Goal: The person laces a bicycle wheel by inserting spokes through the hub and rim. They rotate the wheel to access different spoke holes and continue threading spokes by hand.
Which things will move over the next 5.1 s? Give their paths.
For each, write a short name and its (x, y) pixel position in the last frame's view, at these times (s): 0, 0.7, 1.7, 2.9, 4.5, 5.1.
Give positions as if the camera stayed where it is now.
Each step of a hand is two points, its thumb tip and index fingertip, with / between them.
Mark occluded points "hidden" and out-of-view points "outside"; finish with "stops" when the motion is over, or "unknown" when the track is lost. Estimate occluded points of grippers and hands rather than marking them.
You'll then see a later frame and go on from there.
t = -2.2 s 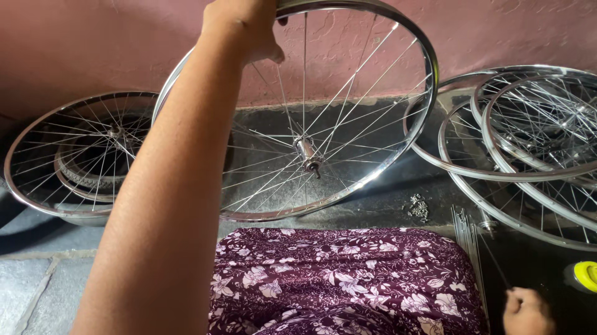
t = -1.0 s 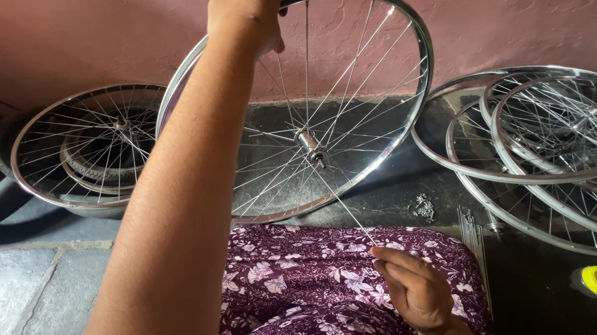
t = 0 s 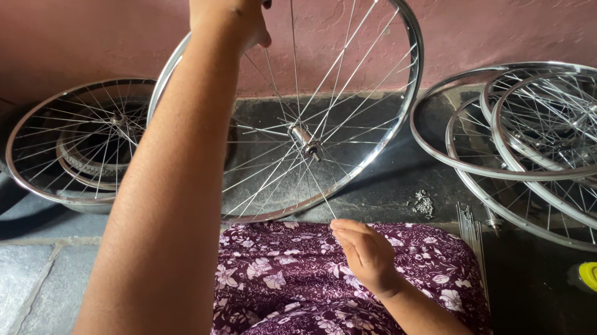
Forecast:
partly laced silver bicycle wheel: (301, 137) (301, 137) (295, 136) (303, 122) hidden (322, 108)
thin steel spoke: (318, 187) (319, 190) (283, 136) (270, 129) hidden hidden
left hand: (268, 43)/(262, 4) (266, 42)/(249, 18) (251, 49)/(245, 6) (262, 28)/outside unknown
right hand: (334, 235)/(338, 231) (334, 240)/(338, 235) (315, 179)/(322, 152) (311, 171)/(324, 142) (419, 119)/(438, 102) (432, 167)/(430, 152)

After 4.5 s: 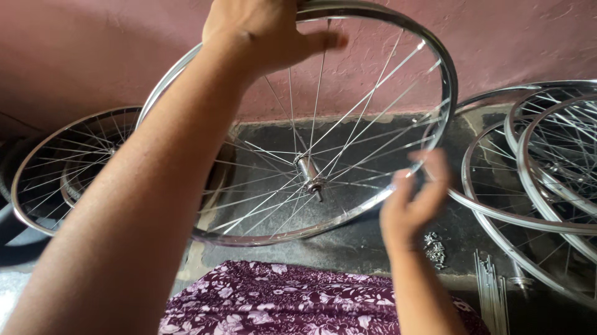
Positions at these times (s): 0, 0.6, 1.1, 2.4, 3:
partly laced silver bicycle wheel: hidden (293, 156) (261, 163) (276, 167) (268, 173)
right hand: (405, 174)/(425, 156) (410, 249)/(412, 223) (319, 207)/(331, 168) (303, 235)/(296, 221) (294, 227)/(290, 192)

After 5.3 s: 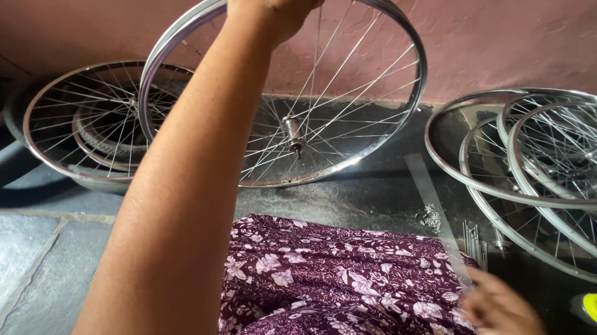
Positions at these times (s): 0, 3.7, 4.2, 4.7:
thin steel spoke: (440, 221) (300, 191) (299, 188) (281, 140)
right hand: (473, 299)/(460, 283) (319, 221)/(307, 218) (318, 222)/(306, 218) (307, 175)/(306, 164)

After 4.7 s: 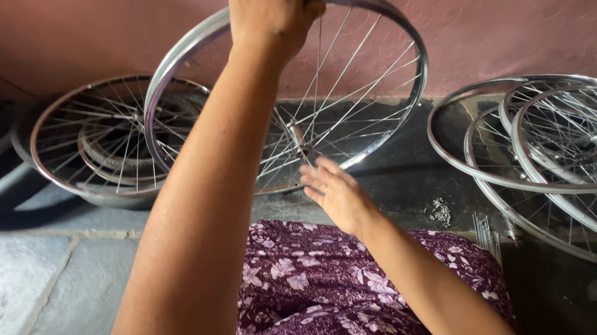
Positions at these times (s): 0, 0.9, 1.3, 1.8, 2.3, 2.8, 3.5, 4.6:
partly laced silver bicycle wheel: (297, 137) (312, 131) (321, 129) (351, 121) (347, 112) (360, 110) (367, 102) (354, 121)
thin steel spoke: (294, 141) (343, 150) (359, 152) (374, 160) (385, 144) (391, 141) (385, 143) hidden
left hand: (318, 0)/(305, 2) (282, 15)/outside (286, 16)/(268, 8) outside (298, 59)/outside (255, 170)/(250, 168) (278, 154)/(267, 151) outside
right hand: (322, 174)/(318, 163) (399, 224)/(404, 206) (374, 194)/(386, 171) (408, 190)/(401, 183) (412, 178)/(402, 158) (413, 175)/(407, 158) (408, 178)/(400, 162) (368, 177)/(384, 142)

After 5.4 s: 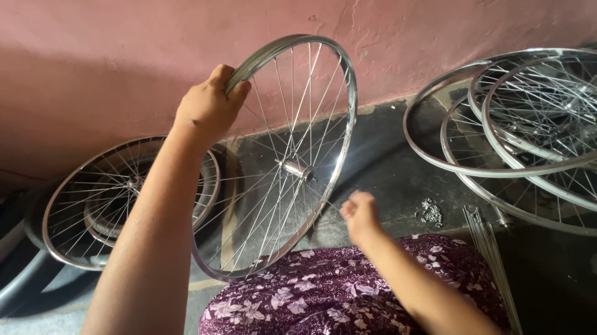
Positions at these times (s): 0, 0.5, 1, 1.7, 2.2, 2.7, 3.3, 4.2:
partly laced silver bicycle wheel: (294, 167) (294, 167) (290, 167) (291, 168) (294, 170) (281, 169) (286, 169) (278, 181)
thin steel spoke: (328, 201) (352, 141) (355, 145) (371, 149) (359, 130) (270, 108) (279, 118) (262, 188)
left hand: (246, 84)/(232, 81) (245, 83)/(232, 79) (244, 82)/(232, 79) (243, 84)/(230, 75) (227, 124)/(211, 99) (224, 201)/(201, 173) (227, 207)/(207, 179) (255, 216)/(206, 170)
right hand: (352, 185)/(353, 185) (349, 168)/(335, 157) (299, 220)/(290, 203) (355, 154)/(350, 155) (341, 147)/(337, 141) (296, 150)/(281, 118) (293, 139)/(299, 147) (269, 191)/(264, 189)

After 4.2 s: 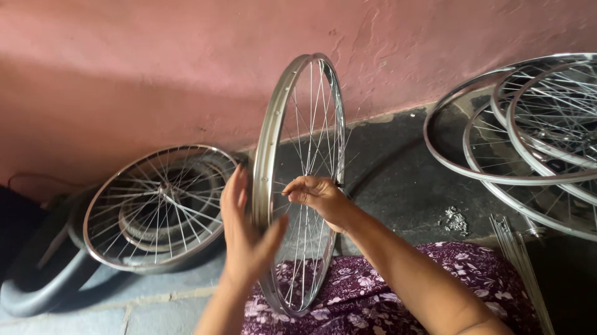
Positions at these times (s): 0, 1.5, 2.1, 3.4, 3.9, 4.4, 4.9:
partly laced silver bicycle wheel: (300, 186) (314, 178) (323, 155) (334, 178) (322, 179) stops
thin steel spoke: (285, 194) hidden (284, 169) hidden hidden hidden hidden
small metal spoke nipple: hidden hidden hidden (381, 317) (418, 296) (384, 218) (376, 211)
left hand: (280, 219)/(236, 175) (277, 278)/(266, 242) (254, 208)/(261, 168) (377, 220)/(378, 221) (369, 212)/(374, 210) (369, 215)/(374, 212) (371, 217)/(375, 214)
right hand: (291, 196)/(287, 194) (445, 204)/(444, 203) (444, 210)/(443, 211) (387, 322)/(387, 313) (423, 294)/(426, 292) (389, 220)/(389, 210) (381, 220)/(378, 208)

